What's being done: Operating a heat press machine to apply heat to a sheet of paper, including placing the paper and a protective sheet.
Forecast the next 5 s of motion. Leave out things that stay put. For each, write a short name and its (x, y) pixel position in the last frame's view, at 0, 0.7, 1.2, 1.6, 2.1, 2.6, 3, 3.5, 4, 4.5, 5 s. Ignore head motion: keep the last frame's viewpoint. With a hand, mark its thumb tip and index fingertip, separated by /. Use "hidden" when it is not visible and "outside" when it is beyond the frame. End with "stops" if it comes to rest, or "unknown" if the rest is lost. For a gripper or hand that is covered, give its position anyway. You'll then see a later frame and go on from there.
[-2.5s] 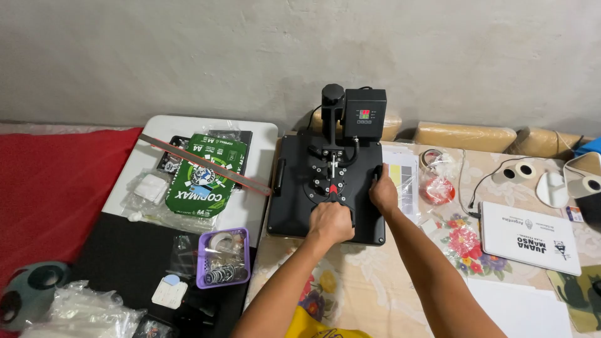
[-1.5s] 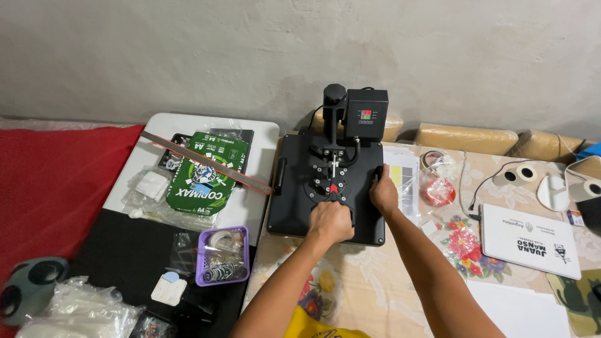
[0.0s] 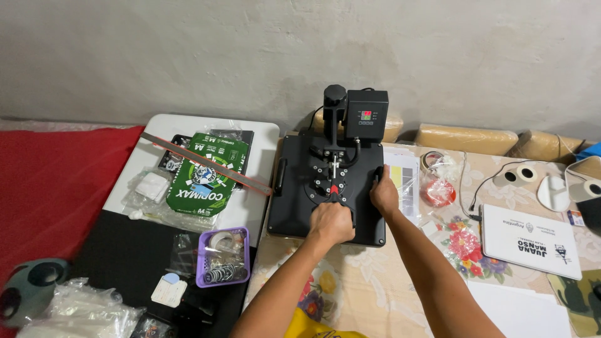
black heat press swing head with lever: (328, 187) (328, 187) (328, 186) (329, 188) (328, 188) (326, 187) (329, 184) (330, 181) (327, 185) (334, 188) (364, 185)
left hand: (345, 219)/(339, 228) (351, 222)/(339, 229) (347, 221)/(340, 228) (353, 214)/(345, 218) (359, 201)/(347, 208) (366, 116)/(355, 124) (363, 83)/(350, 92) (360, 80)/(346, 89) (304, 124)/(292, 121) (282, 181)/(281, 195) (329, 202)/(322, 216)
right hand: (375, 181)/(385, 164) (376, 181)/(387, 164) (374, 181)/(383, 164) (373, 182)/(384, 165) (372, 181)/(383, 165) (371, 181)/(383, 164) (370, 179)/(383, 162) (369, 178)/(383, 161) (376, 198)/(397, 183) (394, 247)/(393, 243) (394, 262)/(392, 259)

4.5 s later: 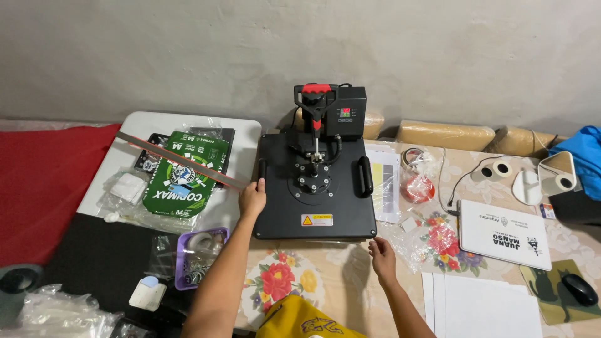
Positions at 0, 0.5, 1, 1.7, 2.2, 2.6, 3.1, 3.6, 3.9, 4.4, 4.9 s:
black heat press swing head with lever: (315, 184) (343, 180) (363, 163) (366, 155) stops
brown protective sheet: hidden (296, 193) (296, 193) (296, 193) (297, 201) (294, 206) (287, 209) (293, 234) (295, 265) (297, 327) (302, 305)
left hand: (262, 178)/(261, 191) (309, 198)/(302, 212) (363, 199)/(357, 206) (354, 201)/(351, 195) (244, 235)/(238, 233) (247, 235)/(244, 236) (238, 215)/(240, 215) (239, 274)/(243, 278) (235, 313)/(239, 317) outside (243, 257)/(242, 261)
right hand: (373, 241)/(373, 237) (374, 256)/(372, 253) (366, 259)/(362, 256) (366, 251)/(364, 249) (364, 241)/(363, 241) (363, 242)/(362, 244) (374, 225)/(374, 227) (374, 280)/(372, 281) (371, 325)/(367, 330) outside (371, 267)/(372, 271)

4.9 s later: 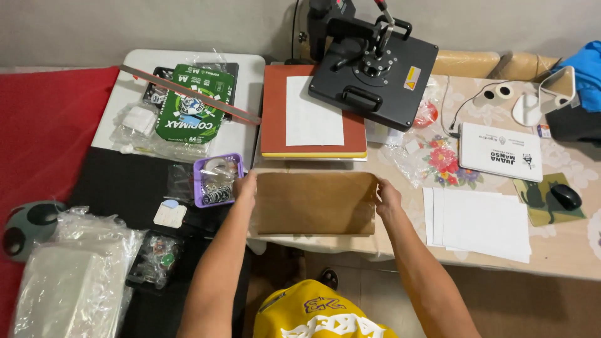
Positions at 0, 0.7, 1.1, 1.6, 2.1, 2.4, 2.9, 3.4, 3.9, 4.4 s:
white sheet of paper: (314, 113) (318, 115) (314, 114) (311, 119) (320, 135) (318, 138) (313, 161) (242, 230) outside outside
left hand: (256, 172)/(256, 179) (293, 136)/(292, 144) (293, 130)/(294, 144) (283, 140)/(277, 145) (277, 153)/(271, 160) (287, 156)/(284, 170) (279, 169)/(283, 166) (223, 272)/(219, 265) outside outside
right hand: (377, 176)/(378, 182) (342, 140)/(346, 144) (341, 137)/(343, 144) (339, 154)/(341, 163) (350, 170)/(353, 175) (342, 160)/(348, 167) (345, 164)/(346, 164) (274, 209)/(274, 207) outside outside

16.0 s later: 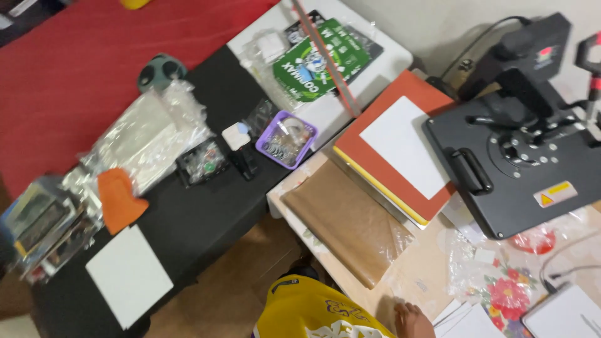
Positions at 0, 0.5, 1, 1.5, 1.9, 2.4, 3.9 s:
right hand: (396, 310)/(394, 303) (386, 261)/(388, 255) (408, 248)/(414, 247) (472, 222)/(473, 222) (412, 239)/(412, 244) (381, 251)/(383, 255) (428, 190)/(429, 193)

